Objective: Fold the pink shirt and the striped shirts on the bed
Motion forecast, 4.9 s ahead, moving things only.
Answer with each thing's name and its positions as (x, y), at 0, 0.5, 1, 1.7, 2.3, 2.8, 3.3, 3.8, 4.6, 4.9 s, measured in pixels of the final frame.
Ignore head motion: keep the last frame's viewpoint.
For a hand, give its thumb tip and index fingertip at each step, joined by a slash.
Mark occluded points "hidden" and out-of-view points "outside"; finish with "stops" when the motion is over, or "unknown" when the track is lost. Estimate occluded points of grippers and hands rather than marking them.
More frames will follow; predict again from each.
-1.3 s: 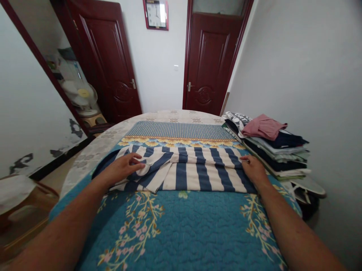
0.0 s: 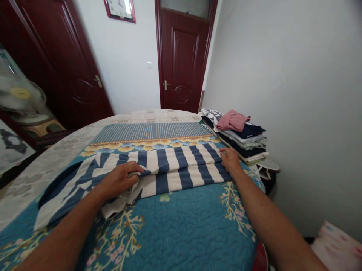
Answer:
navy and white striped shirt: (154, 173) (157, 171) (158, 170) (156, 174) (156, 174) (156, 174) (156, 174) (157, 173) (161, 169) (160, 169)
left hand: (141, 179)/(147, 176) (154, 163)/(155, 158) (162, 172)/(160, 157) (159, 167)/(153, 155) (157, 164)/(145, 152) (149, 159)/(138, 151) (133, 157)/(120, 153) (130, 185)/(131, 175) (129, 202)/(135, 184) (118, 227)/(130, 203)
right hand: (223, 153)/(219, 151) (221, 147)/(220, 144) (213, 142)/(212, 141) (188, 150)/(187, 145) (192, 150)/(199, 145) (205, 146)/(211, 142) (193, 153)/(195, 147) (203, 147)/(207, 145) (150, 192)/(150, 191) (158, 188)/(158, 190)

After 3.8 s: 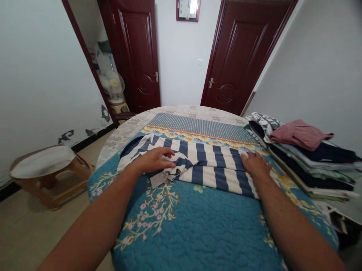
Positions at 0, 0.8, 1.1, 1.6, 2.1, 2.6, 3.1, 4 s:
left hand: (174, 164)/(174, 156) (171, 176)/(176, 165) (161, 191)/(171, 177) (152, 171)/(156, 171) (163, 140)/(162, 135) (157, 147)/(162, 141) (182, 159)/(184, 149) (185, 163)/(177, 147)
right hand: (244, 153)/(249, 152) (186, 175)/(186, 175) (194, 175)/(193, 177) (192, 178)/(190, 179) (195, 162)/(193, 156) (196, 165)/(192, 159) (186, 171)/(186, 156) (206, 165)/(212, 156)

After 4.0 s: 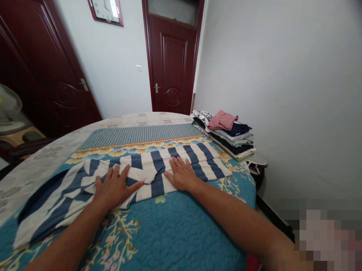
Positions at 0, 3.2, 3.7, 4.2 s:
navy and white striped shirt: (147, 173) (154, 177) (156, 176) (161, 175)
left hand: (141, 181)/(128, 166) (55, 189)/(54, 187) (61, 189)/(56, 187) (95, 178)/(90, 170)

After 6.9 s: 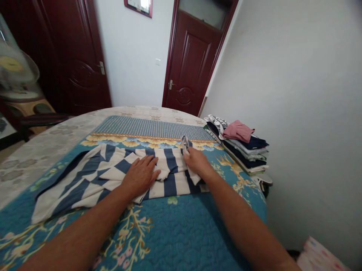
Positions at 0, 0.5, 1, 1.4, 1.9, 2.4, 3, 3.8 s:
left hand: (158, 170)/(159, 159) (159, 171)/(159, 160) (163, 171)/(165, 157) (173, 185)/(176, 170) (173, 186)/(173, 168) (173, 185)/(173, 168) (173, 189)/(173, 169) (159, 168)/(162, 169)
right hand: (186, 156)/(186, 155) (175, 162)/(176, 160) (183, 152)/(179, 152) (182, 160)/(184, 153) (184, 149)/(187, 148) (196, 170)/(197, 163) (193, 162)/(196, 168) (186, 150)/(184, 152)

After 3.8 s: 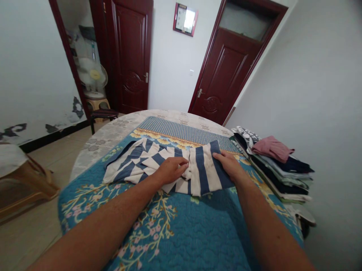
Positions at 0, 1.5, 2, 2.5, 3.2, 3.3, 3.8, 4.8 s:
navy and white striped shirt: (175, 164) (162, 166) (165, 163) (195, 165) (193, 159) stops
left hand: (187, 165)/(189, 167) (158, 161)/(162, 151) (164, 159)/(166, 151) (189, 179)/(196, 171) (206, 174)/(202, 175) (207, 170)/(207, 164) (207, 176)/(202, 160) (207, 176)/(202, 160)
right hand: (213, 154)/(211, 156) (183, 160)/(186, 158) (187, 158)/(187, 155) (222, 165)/(222, 163) (205, 164)/(209, 157) (205, 164)/(209, 157) (206, 153)/(209, 151) (211, 170)/(217, 161)

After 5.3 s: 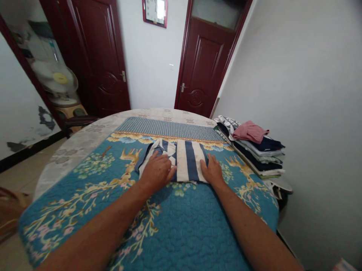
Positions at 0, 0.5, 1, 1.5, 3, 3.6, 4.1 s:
navy and white striped shirt: (176, 160) (175, 162) (169, 159) (151, 164) (151, 157) (156, 160) (156, 160)
left hand: (176, 168)/(172, 169) (147, 158)/(145, 162) (149, 159)/(148, 159) (146, 155)/(147, 155) (140, 155)/(141, 147) (152, 153)/(149, 146) (152, 153)/(150, 145)
right hand: (203, 161)/(208, 154) (201, 160)/(202, 156) (183, 143)/(188, 136) unknown

